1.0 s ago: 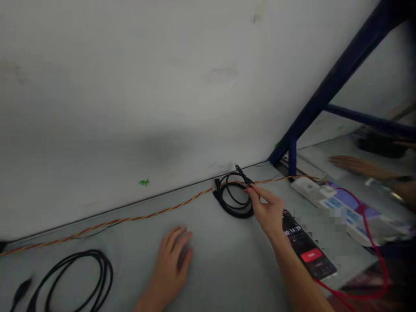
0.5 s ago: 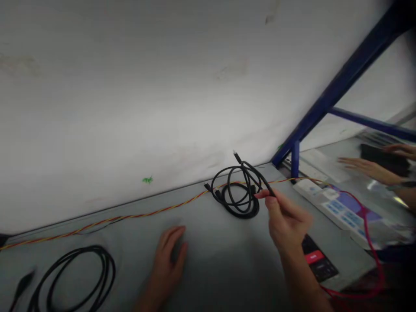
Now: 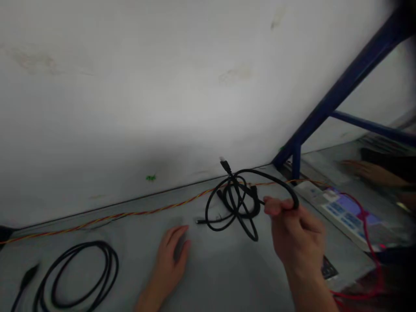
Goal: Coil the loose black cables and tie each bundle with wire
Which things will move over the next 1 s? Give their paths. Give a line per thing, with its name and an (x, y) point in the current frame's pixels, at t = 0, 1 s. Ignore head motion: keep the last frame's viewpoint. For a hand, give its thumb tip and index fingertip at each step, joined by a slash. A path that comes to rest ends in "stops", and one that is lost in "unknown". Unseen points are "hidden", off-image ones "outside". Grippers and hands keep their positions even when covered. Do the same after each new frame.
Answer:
black HDMI cable: (239, 192) (235, 214)
left hand: (186, 243)/(188, 229) (190, 244)/(194, 237)

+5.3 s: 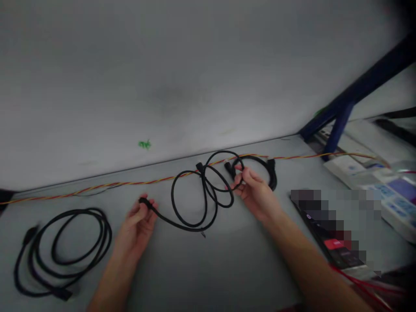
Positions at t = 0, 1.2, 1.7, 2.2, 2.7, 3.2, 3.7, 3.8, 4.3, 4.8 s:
black HDMI cable: (198, 192) (195, 199) (196, 201) (196, 201) (193, 204) (184, 205) stops
black wire twist tie: (203, 232) (208, 233) (209, 235) (213, 236) (212, 245) (204, 229) (199, 234) (198, 233) (198, 224) (196, 230)
left hand: (147, 202)/(144, 197) (148, 197)/(148, 193) (147, 198)/(147, 193) (148, 197)/(146, 193) (157, 208)/(152, 201) (153, 214)/(154, 200) (188, 241)/(191, 239) (186, 236)/(189, 236) (187, 234)/(190, 235) (183, 230)/(185, 231)
right hand: (243, 170)/(237, 168) (209, 246)/(224, 242) (215, 237)/(221, 246) (231, 248)/(235, 251) (219, 248)/(227, 256) (212, 237)/(221, 243) (210, 241)/(217, 248) (210, 238)/(218, 247) (210, 224)/(209, 223) (206, 229)/(208, 234)

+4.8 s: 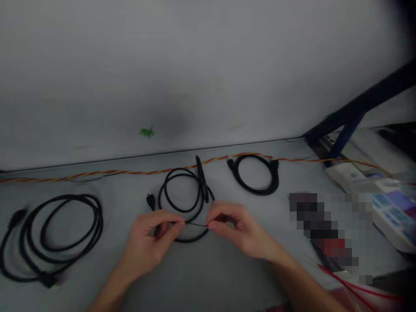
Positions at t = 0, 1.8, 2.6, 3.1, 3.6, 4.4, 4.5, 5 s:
black HDMI cable: (183, 198) (183, 198) (184, 196) (189, 202) (188, 204) (190, 211) (191, 213) (192, 214)
black wire twist tie: (196, 224) (73, 187) stops
left hand: (183, 223)/(184, 225) (59, 177)/(52, 175) (187, 169)/(173, 155) (174, 190)/(168, 174) (175, 199)/(177, 184) (176, 195)/(182, 179) (177, 196)/(184, 179) (185, 198)/(192, 185)
right hand: (208, 225)/(208, 229) (217, 197)/(212, 197) (212, 198)/(202, 194) (212, 191)/(208, 185) (212, 189)/(208, 182) (213, 197)/(214, 201) (213, 199)/(214, 204) (211, 197)/(208, 201)

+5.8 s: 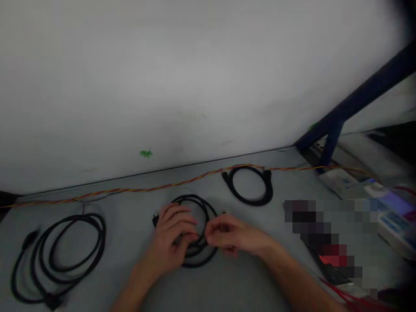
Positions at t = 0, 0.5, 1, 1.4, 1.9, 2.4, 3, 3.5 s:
black HDMI cable: (192, 229) (191, 228) (191, 229) (190, 232) (190, 232) (190, 232) (193, 235) (202, 251)
black wire twist tie: (202, 239) (205, 258) (203, 247) (188, 230) (99, 200) (97, 205) stops
left hand: (193, 231)/(196, 237) (198, 263)/(198, 271) (196, 247)/(196, 254) (178, 230)/(176, 238) (98, 200)/(88, 204) (135, 226)/(132, 232) (172, 254)/(164, 245) (164, 277)/(165, 252)
right hand: (204, 242)/(211, 245) (218, 271)/(217, 271) (214, 255)/(217, 257) (211, 225)/(210, 235) (219, 204)/(221, 211) (218, 207)/(216, 210) (206, 254)/(197, 248) (238, 247)/(236, 248)

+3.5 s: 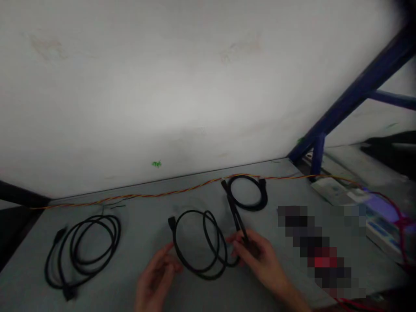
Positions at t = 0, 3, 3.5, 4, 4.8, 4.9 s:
black HDMI cable: (203, 243) (84, 255) (80, 257) (87, 248) stops
black HDMI cable: (247, 192) (247, 192) (247, 192) (244, 191) (213, 216) (213, 216)
left hand: (172, 263)/(173, 246) (50, 262)/(51, 259) unknown
right hand: (234, 243)/(234, 245) (88, 286)/(98, 268) (64, 298)/(98, 274) (237, 203)/(238, 198) (202, 225)/(198, 222) (201, 223)/(196, 220)

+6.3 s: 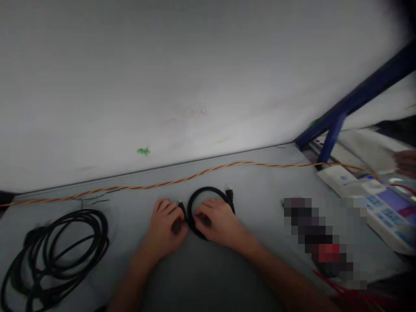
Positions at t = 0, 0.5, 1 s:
black wire twist tie: (186, 220) (179, 219) (166, 219)
left hand: (182, 224)/(183, 225) (176, 222)/(176, 223) (161, 215)/(160, 220)

